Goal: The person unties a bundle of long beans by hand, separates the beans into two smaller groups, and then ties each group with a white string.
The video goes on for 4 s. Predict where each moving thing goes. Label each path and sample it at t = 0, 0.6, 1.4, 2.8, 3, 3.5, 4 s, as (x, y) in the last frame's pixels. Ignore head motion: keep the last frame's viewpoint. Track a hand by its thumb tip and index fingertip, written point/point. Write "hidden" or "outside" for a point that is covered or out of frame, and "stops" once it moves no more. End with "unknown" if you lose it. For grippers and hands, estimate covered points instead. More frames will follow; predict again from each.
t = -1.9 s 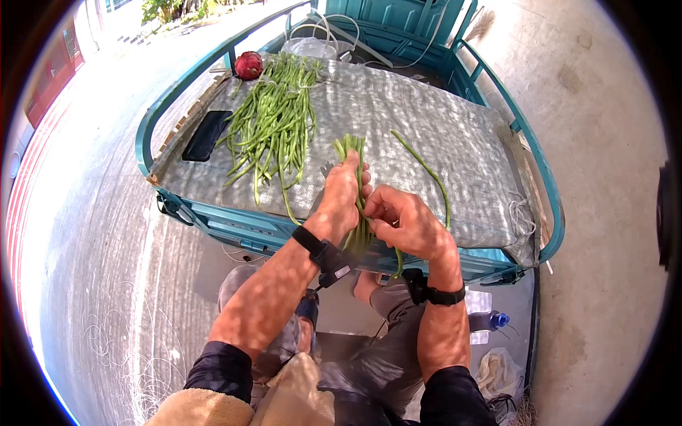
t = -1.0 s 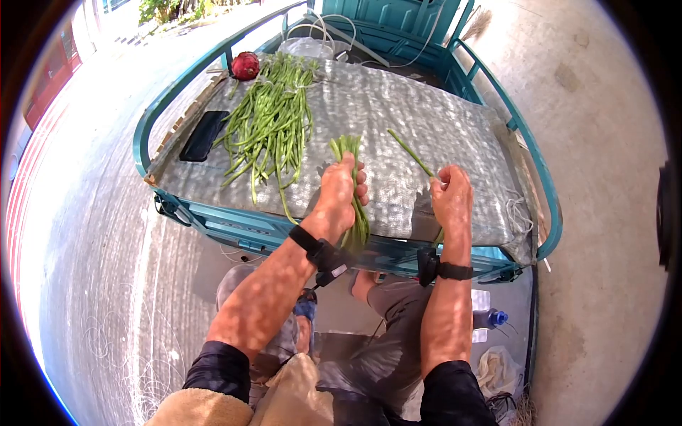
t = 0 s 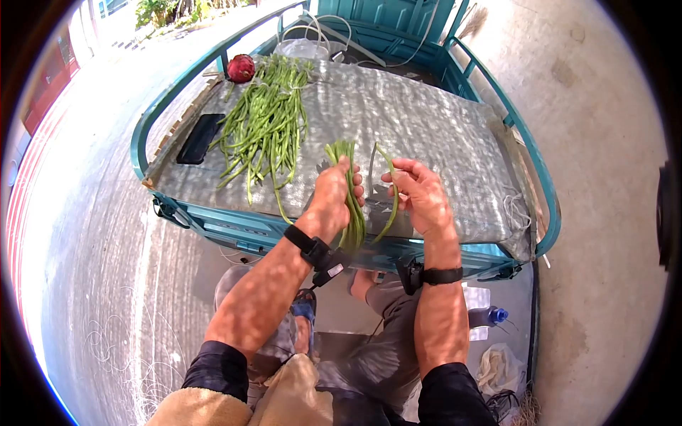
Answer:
small bundle of long green beans: (351, 196) (352, 197) (354, 196) (371, 196) (372, 195) (374, 211) (377, 207)
single long green bean: (395, 192) (361, 195) hidden hidden hidden hidden hidden
left hand: (344, 156)/(355, 168) (348, 157)/(363, 168) (350, 153)/(361, 165) (389, 167)/(389, 180) (393, 164)/(395, 181) (404, 201)/(404, 210) (400, 203)/(401, 181)
right hand: (397, 175)/(394, 164) (372, 202)/(361, 179) (370, 206)/(376, 206) (399, 163)/(400, 167) (407, 163)/(400, 168) (404, 182)/(398, 169) (399, 172)/(404, 168)

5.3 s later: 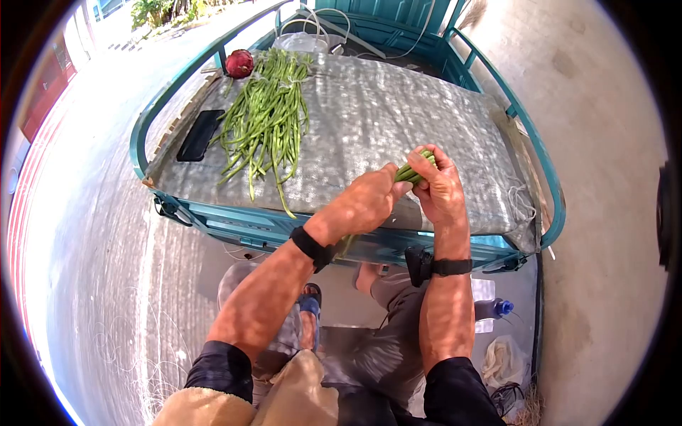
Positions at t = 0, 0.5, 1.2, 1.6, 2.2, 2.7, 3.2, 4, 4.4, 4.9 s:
small bundle of long green beans: (382, 195) (367, 186) (344, 180) (345, 180) (348, 181) (352, 180) (351, 179) (351, 183) (353, 186) (352, 190)
white string: (520, 201) (520, 201) (518, 197) (513, 193) (449, 165) (401, 175) (374, 164) (375, 161) (391, 161) (400, 177)
left hand: (405, 185)/(392, 181) (388, 159)/(386, 172) (360, 139)/(360, 155) (361, 141)/(360, 155) (363, 140)/(365, 154) (366, 142)/(371, 153) (361, 142)/(368, 153) (370, 146)/(372, 156) (379, 151)/(379, 162) (382, 182)/(377, 170)
right hand: (413, 155)/(419, 152) (424, 150)/(419, 145) (505, 207)/(507, 203) (501, 193)/(508, 182) (468, 162)/(462, 155) (423, 177)/(404, 164) (396, 177)/(382, 143) (395, 171)/(388, 141) (397, 165)/(397, 147) (421, 176)/(423, 176)

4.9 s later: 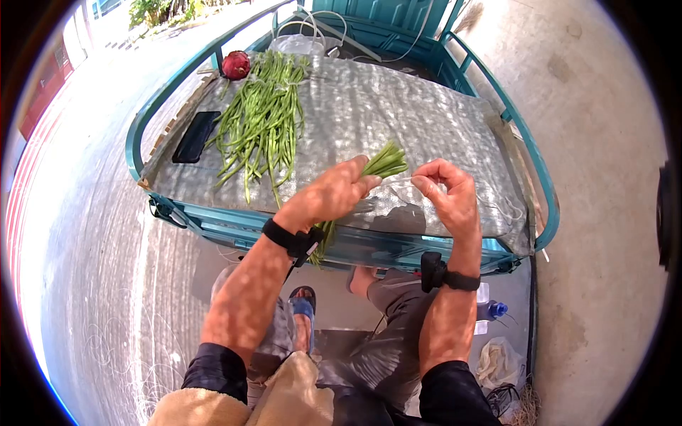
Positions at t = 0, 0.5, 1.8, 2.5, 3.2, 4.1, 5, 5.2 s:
small bundle of long green beans: (347, 194) (364, 222) (356, 203) (388, 237) (350, 193) (350, 191) stops
white string: (395, 181) (400, 213) (385, 186) (423, 225) (371, 163) (361, 156) stops
left hand: (377, 186)/(372, 174) (397, 229)/(389, 221) (379, 198)/(370, 191) (415, 248)/(423, 245) (371, 164)/(372, 170) (354, 148)/(365, 153) (356, 149)/(363, 152) (354, 146)/(361, 149)
right hand: (416, 180)/(418, 180) (409, 194)/(413, 192) (399, 188)/(403, 186) (412, 179)/(410, 179) (388, 171)/(385, 174) (401, 166)/(397, 163) (370, 164)/(369, 167) (373, 165)/(368, 162)

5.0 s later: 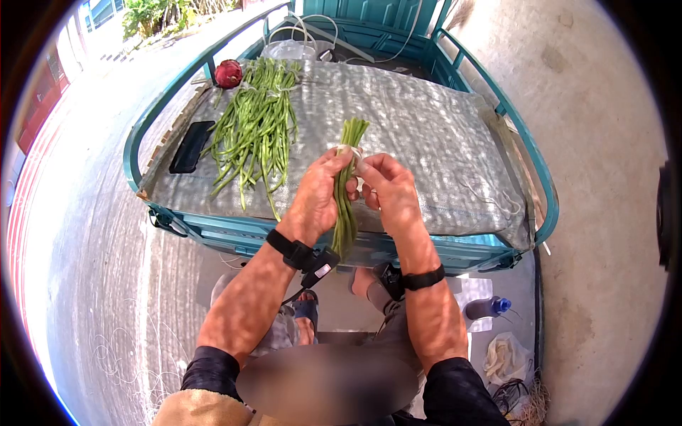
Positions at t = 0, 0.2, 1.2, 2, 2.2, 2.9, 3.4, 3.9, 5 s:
small bundle of long green beans: (342, 190) (341, 189) (348, 194) (352, 198) (351, 203) (349, 212) stops
white string: (350, 152) (350, 153) (363, 156) (370, 157) (363, 160) (355, 171) (359, 165) (358, 166) (355, 177)
left hand: (346, 151)/(352, 154) (343, 148)/(350, 152) (352, 153)/(359, 158) (357, 161)/(364, 162) (357, 165)/(351, 160) (353, 180)/(345, 169) (353, 176)/(346, 170) (348, 172)/(347, 167) (349, 175)/(346, 175)
right hand: (360, 166)/(359, 168) (362, 167)/(358, 164) (369, 156)/(367, 151) (368, 162)/(370, 161) (369, 163)/(374, 163) (362, 173)/(366, 168) (363, 168)/(363, 163) (360, 167)/(360, 164) (363, 173)/(359, 168)

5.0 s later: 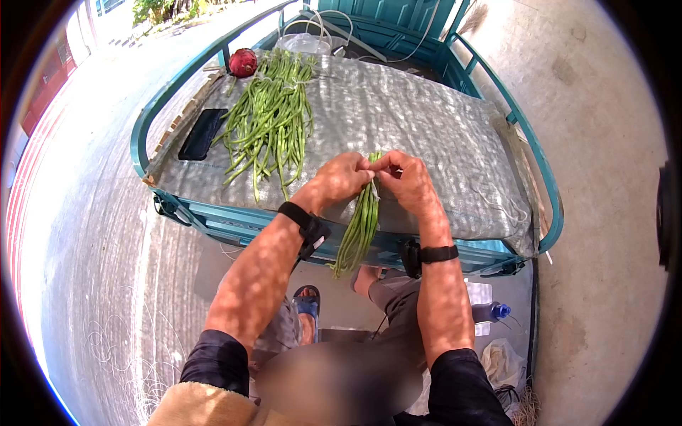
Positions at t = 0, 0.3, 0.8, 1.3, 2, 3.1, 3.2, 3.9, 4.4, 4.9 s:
small bundle of long green beans: (364, 212) (363, 213) (363, 213) (363, 212) (363, 211) (364, 211) (363, 211) (365, 210) (369, 205) (409, 189)
white string: (373, 176) (372, 174) (372, 171) (372, 171) (370, 170) (371, 171) (371, 171) (374, 173) (375, 182) (439, 147)
left hand: (367, 174)/(363, 173) (366, 174)/(360, 171) (366, 170)/(359, 166) (368, 172)/(362, 166) (365, 169)/(366, 162) (359, 169)/(357, 166) (359, 169)/(357, 167) (361, 170)/(360, 165) (364, 165)/(366, 161) (410, 178)/(415, 188)
right hand: (382, 173)/(378, 167) (381, 172)/(379, 164) (377, 175)/(378, 168) (376, 172)/(382, 167) (373, 173)/(380, 168) (385, 175)/(390, 174) (386, 177)/(391, 175) (364, 196)/(391, 203) (370, 208)/(376, 194) (422, 171)/(422, 155)

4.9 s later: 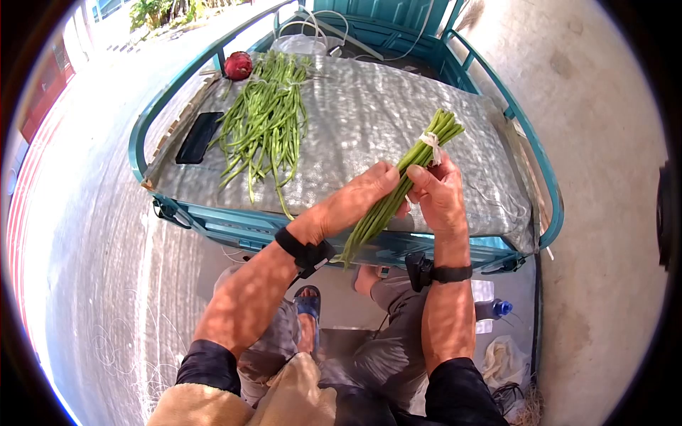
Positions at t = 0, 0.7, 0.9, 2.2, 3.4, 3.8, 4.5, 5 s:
small bundle of long green beans: (401, 186) (398, 192) (395, 198) (418, 213) (384, 215) (386, 214) (399, 208) (418, 213)
white string: (430, 143) (429, 135) (436, 136) (438, 185) (397, 195) (401, 194) (418, 187) (463, 176)
left hand: (400, 175)/(408, 185) (405, 187)/(412, 202) (412, 214)/(407, 216) (370, 212)/(379, 192) (359, 164)/(356, 161) (363, 166)/(363, 166) (400, 234)/(409, 202) (422, 240)/(417, 232)
right hand: (413, 168)/(414, 152) (423, 160)/(388, 166) (424, 159)/(395, 162) (405, 204)/(408, 205) (362, 205)/(376, 194) (367, 198)/(382, 200) (385, 190)/(401, 185) (432, 174)/(436, 186)

